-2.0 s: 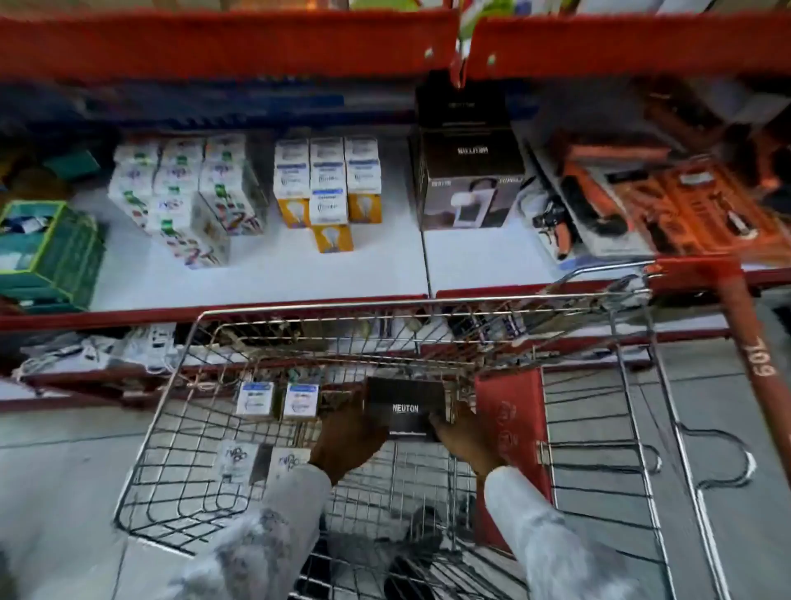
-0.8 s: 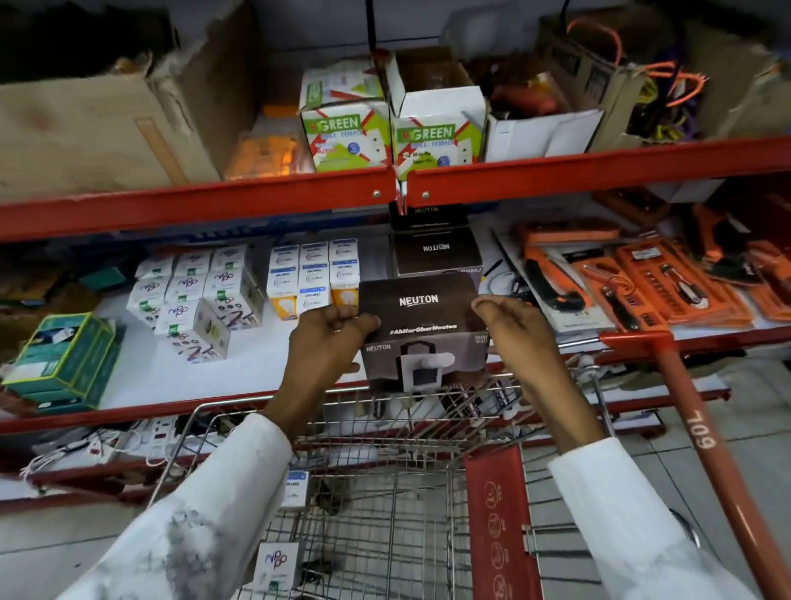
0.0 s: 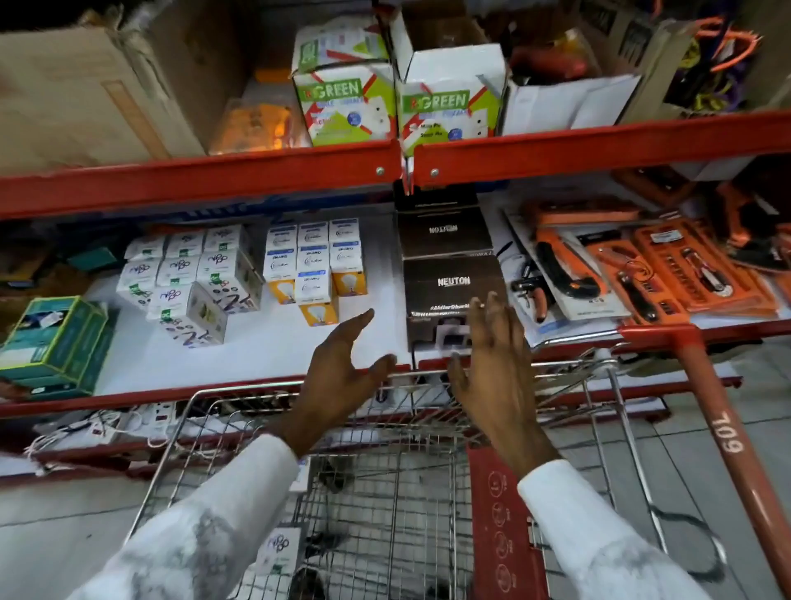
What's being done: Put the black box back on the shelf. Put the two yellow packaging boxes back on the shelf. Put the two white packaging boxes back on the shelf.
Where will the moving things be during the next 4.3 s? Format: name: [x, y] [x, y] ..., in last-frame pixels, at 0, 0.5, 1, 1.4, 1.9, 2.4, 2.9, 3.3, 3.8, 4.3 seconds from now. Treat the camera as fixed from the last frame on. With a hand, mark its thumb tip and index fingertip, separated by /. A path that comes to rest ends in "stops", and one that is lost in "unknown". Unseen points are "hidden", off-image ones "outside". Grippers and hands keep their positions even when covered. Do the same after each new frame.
yellow and white bulb box: [242, 480] [242, 480] [230, 471] [220, 464] [232, 335] [279, 300] stops
yellow and white bulb box: [300, 476] [300, 476] [300, 476] [295, 449] [343, 324] [354, 295] stops
white Nippo box: [224, 548] [224, 548] [224, 548] [224, 548] [224, 548] [224, 548] [224, 548] [224, 548] [192, 517] [148, 474]
white Nippo box: [278, 552] [278, 552] [278, 552] [278, 552] [278, 552] [278, 552] [278, 552] [278, 552] [270, 557] [230, 463]
left hand: [392, 360]/[371, 313] [250, 483]/[254, 432] [227, 492]/[260, 448] [202, 483]/[228, 433] [224, 361]/[231, 303] [268, 318]/[273, 276] [270, 321]/[274, 279] [210, 498]/[242, 435] [203, 564]/[236, 521] [132, 513]/[157, 435]
right hand: [455, 354]/[479, 302] [314, 487]/[315, 434] [291, 494]/[288, 449] [272, 473]/[285, 423] [324, 349]/[334, 300] [347, 308]/[346, 275] [345, 313]/[343, 268] [288, 485]/[291, 419] [283, 565]/[273, 516] [215, 503]/[230, 434]

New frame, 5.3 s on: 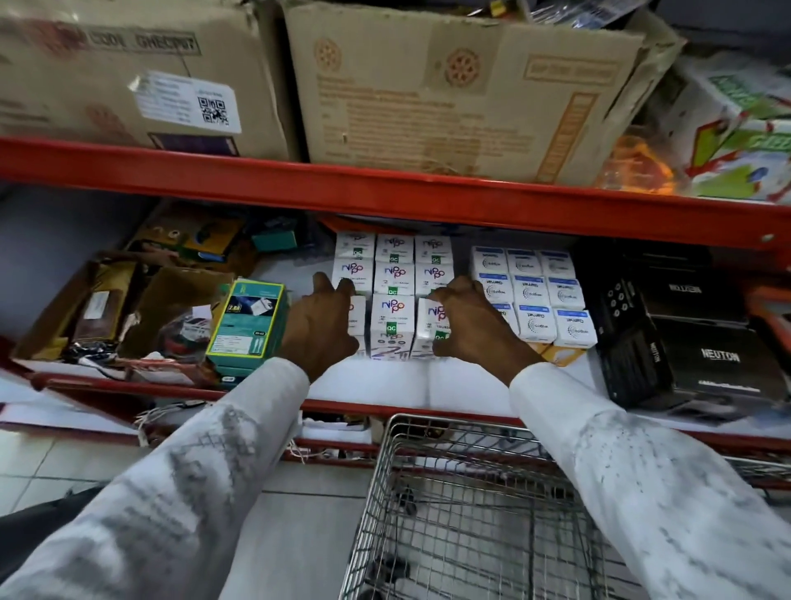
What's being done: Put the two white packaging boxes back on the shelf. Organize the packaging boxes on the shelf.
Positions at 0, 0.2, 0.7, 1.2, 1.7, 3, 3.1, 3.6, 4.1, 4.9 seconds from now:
left hand: [351, 342]/[347, 290] [354, 342]/[350, 292] [344, 345]/[312, 323] [350, 328]/[344, 331] [353, 325]/[347, 325] [466, 375]/[463, 371] [501, 370]/[492, 371] [502, 315]/[469, 337] [503, 322]/[480, 324] [505, 323]/[490, 327]
right hand: [434, 352]/[433, 297] [431, 352]/[430, 295] [442, 370]/[455, 348] [439, 331]/[453, 332] [436, 331]/[442, 322] [569, 362]/[567, 371] [581, 352]/[572, 360] [581, 328]/[588, 335] [573, 329]/[584, 330] [573, 325]/[573, 329]

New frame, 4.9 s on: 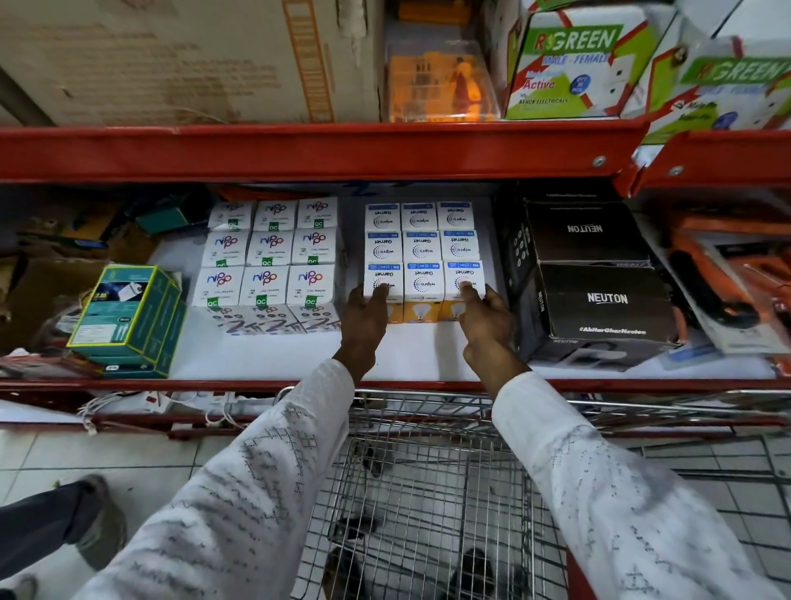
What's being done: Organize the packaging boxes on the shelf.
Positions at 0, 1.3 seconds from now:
yellow and white bulb box: [384, 292] [402, 298]
yellow and white bulb box: [463, 289] [478, 296]
left hand: [389, 284]/[383, 291] [563, 333]/[544, 319]
right hand: [462, 280]/[472, 283] [662, 331]/[660, 309]

